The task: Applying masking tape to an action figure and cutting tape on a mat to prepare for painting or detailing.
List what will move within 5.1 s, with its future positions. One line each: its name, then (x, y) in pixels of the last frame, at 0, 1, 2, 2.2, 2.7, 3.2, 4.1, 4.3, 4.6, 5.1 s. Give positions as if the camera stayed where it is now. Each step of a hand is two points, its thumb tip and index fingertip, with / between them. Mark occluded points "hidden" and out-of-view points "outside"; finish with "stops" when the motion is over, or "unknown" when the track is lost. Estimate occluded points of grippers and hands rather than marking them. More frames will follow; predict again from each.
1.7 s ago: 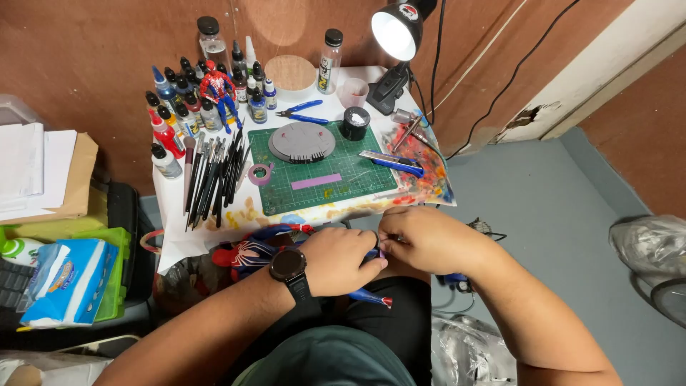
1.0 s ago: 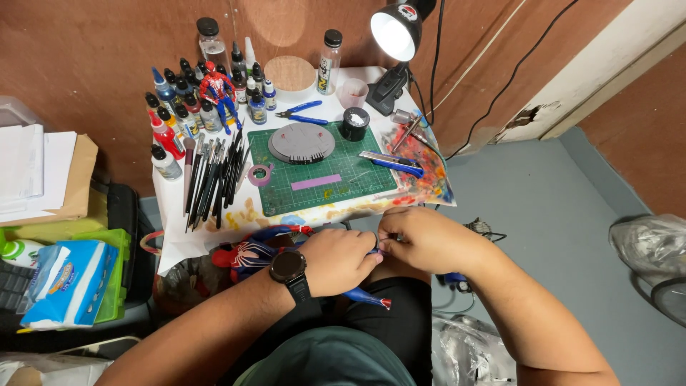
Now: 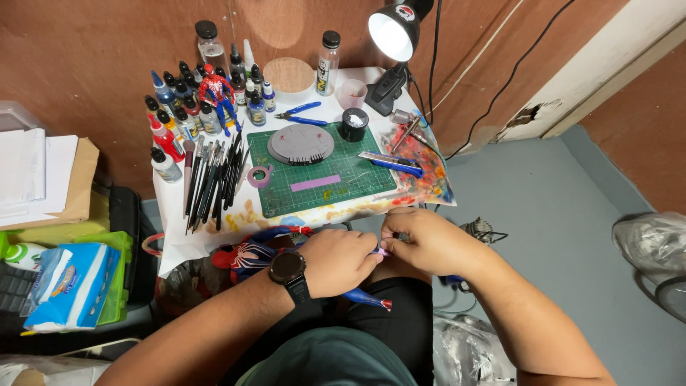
large Spider-Man action figure: (287, 262) (285, 263) (323, 282) (317, 281) (318, 288) (332, 310) (309, 310) stops
left hand: (377, 256)/(366, 254) (378, 262)/(367, 259) (354, 218)/(369, 207) (352, 212)/(366, 202) (360, 230)/(374, 231) (386, 282)/(378, 283) (302, 193)/(303, 189) stops
right hand: (382, 244)/(395, 245) (393, 238)/(386, 223) (426, 232)/(414, 216) (417, 238)/(408, 223) (405, 244)/(402, 229) (444, 264)/(440, 255) (341, 179)/(338, 177) (338, 180)/(336, 177) (338, 180)/(337, 179) (340, 178)/(342, 177)

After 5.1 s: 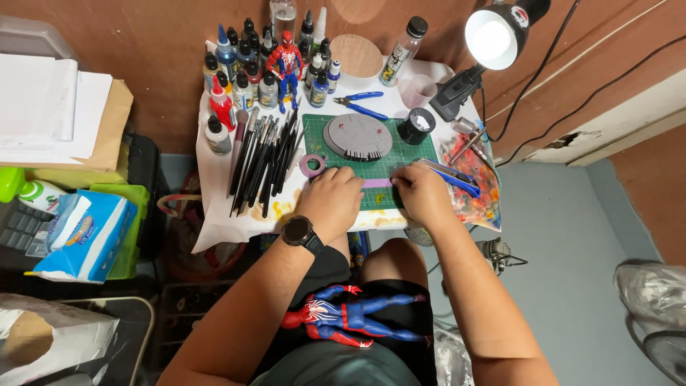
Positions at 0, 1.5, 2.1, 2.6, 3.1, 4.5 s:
small piece of purple masking tape: hidden (382, 180) (382, 180) (382, 180) (382, 179) (454, 242)
left hand: (361, 193)/(357, 190) (362, 192)/(357, 192) (360, 192)/(357, 191) (361, 192)/(356, 193) (361, 191)/(355, 194) (393, 257)/(386, 255)
right hand: (394, 181)/(396, 180) (400, 178)/(399, 176) (390, 182)/(393, 177) (395, 179)/(396, 178) (393, 181)/(393, 175) (455, 244)/(454, 244)

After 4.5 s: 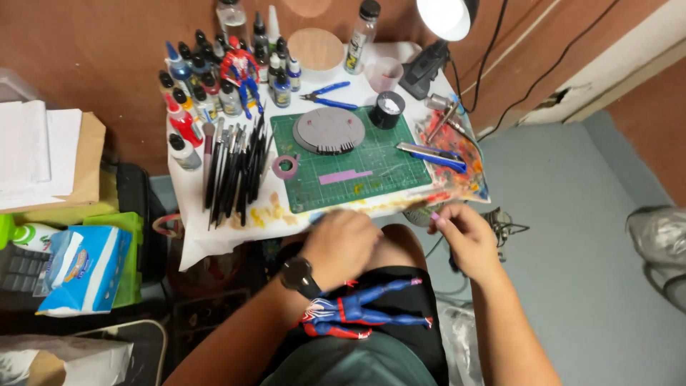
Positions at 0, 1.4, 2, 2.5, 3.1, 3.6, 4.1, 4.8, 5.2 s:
large Spider-Man action figure: (343, 310) (396, 296) (385, 296) (380, 302) (393, 311) (386, 306) (390, 312) (379, 307) (375, 305)
small piece of purple masking tape: (435, 217) (511, 252) (478, 225) (477, 218) (487, 218) (498, 236) (482, 231) (460, 224) (465, 228)
left hand: (376, 241)/(370, 240) (420, 236)/(437, 230) (407, 228)/(422, 203) (408, 243)/(426, 210) (427, 255)/(449, 226) (419, 244)/(436, 216) (418, 245)/(439, 220) (413, 248)/(429, 220) (409, 241)/(433, 226)
right hand: (437, 219)/(436, 219) (511, 251)/(508, 259) (478, 225)/(480, 235) (465, 228)/(483, 227) (447, 231)/(493, 219) (494, 249)/(497, 242) (481, 252)/(476, 249) (471, 226)/(469, 235) (470, 229)/(471, 236)

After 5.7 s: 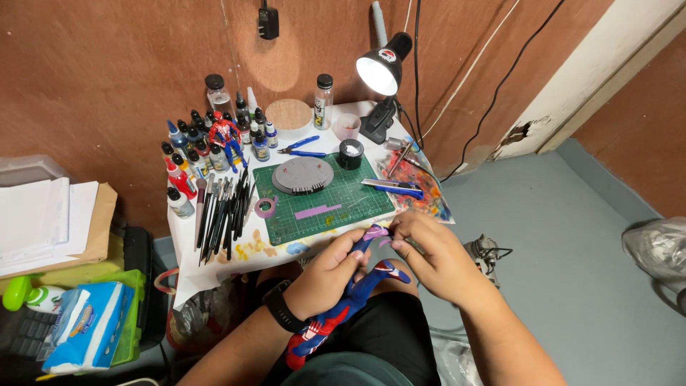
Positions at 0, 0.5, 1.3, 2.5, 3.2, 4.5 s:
large Spider-Man action figure: (341, 308) (337, 322) (333, 323) (332, 325) (324, 317) (336, 321)
small piece of purple masking tape: (384, 238) (372, 239) (370, 241) (374, 246) (368, 242) (376, 257)
left hand: (362, 251)/(379, 232) (369, 258)/(371, 245) (370, 253)/(369, 255) (367, 252)/(354, 269) (358, 241)/(363, 258) (368, 263)/(367, 273)
right hand: (395, 240)/(400, 246) (385, 246)/(387, 240) (383, 250)/(384, 242) (389, 250)/(392, 241) (374, 246)/(380, 243) (376, 259)/(381, 255)

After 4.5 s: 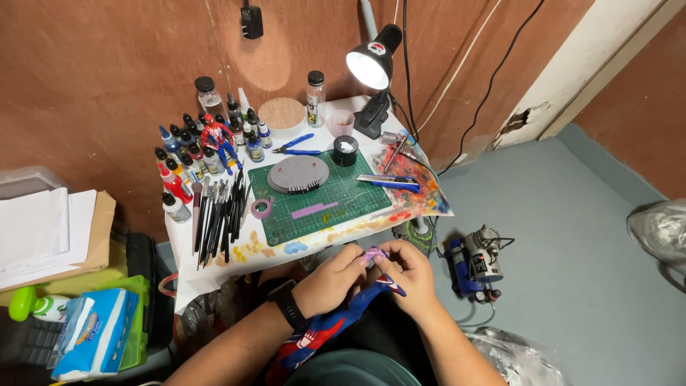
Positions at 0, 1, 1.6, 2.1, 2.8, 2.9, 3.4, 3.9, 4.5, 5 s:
large Spider-Man action figure: (336, 320) (333, 331) (334, 336) (332, 334) (330, 331) (329, 331) (326, 330) (332, 334) (320, 327) (320, 327)
small piece of purple masking tape: (374, 254) (388, 264) (389, 279) (382, 272) (377, 268) (376, 268) (376, 271) (388, 298) stops
left hand: (366, 260)/(366, 270) (360, 283)/(365, 292) (361, 294)/(358, 309) (355, 285)/(367, 299) (352, 284)/(362, 295) (352, 284)/(363, 293) (351, 286)/(350, 295) (374, 304)/(364, 307) (287, 227)/(281, 225) (303, 215)/(299, 215)
right hand: (373, 255)/(378, 252) (385, 265)/(382, 263) (381, 285)/(378, 279) (388, 288)/(381, 265) (388, 274)/(387, 265) (388, 275)/(387, 266) (390, 282)/(389, 255) (417, 280)/(415, 272) (403, 271)/(401, 265) (349, 213)/(345, 210)

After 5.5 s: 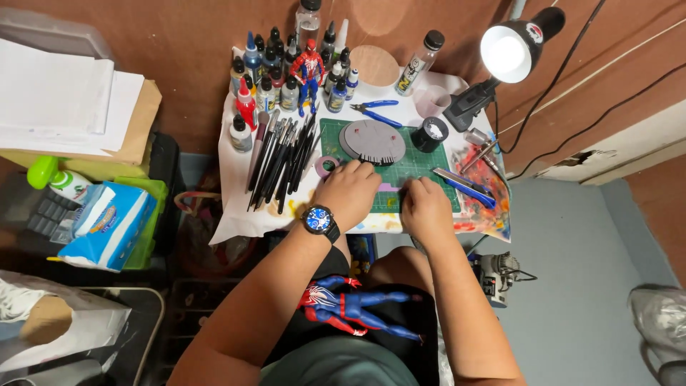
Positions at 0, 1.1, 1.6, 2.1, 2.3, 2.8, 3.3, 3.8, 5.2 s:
left hand: (375, 187)/(370, 188) (373, 187)/(369, 193) (377, 187)/(372, 191) (377, 188)/(375, 188) (378, 188)/(374, 189) (363, 175)/(374, 173) (383, 198)/(385, 198) stops
right hand: (408, 193)/(407, 191) (411, 191)/(408, 190) (414, 199)/(408, 189) (416, 200)/(411, 193) (438, 219)/(428, 208) (462, 327)/(458, 321) (410, 194)/(410, 187) (412, 194)/(410, 192) (416, 189)/(416, 185)

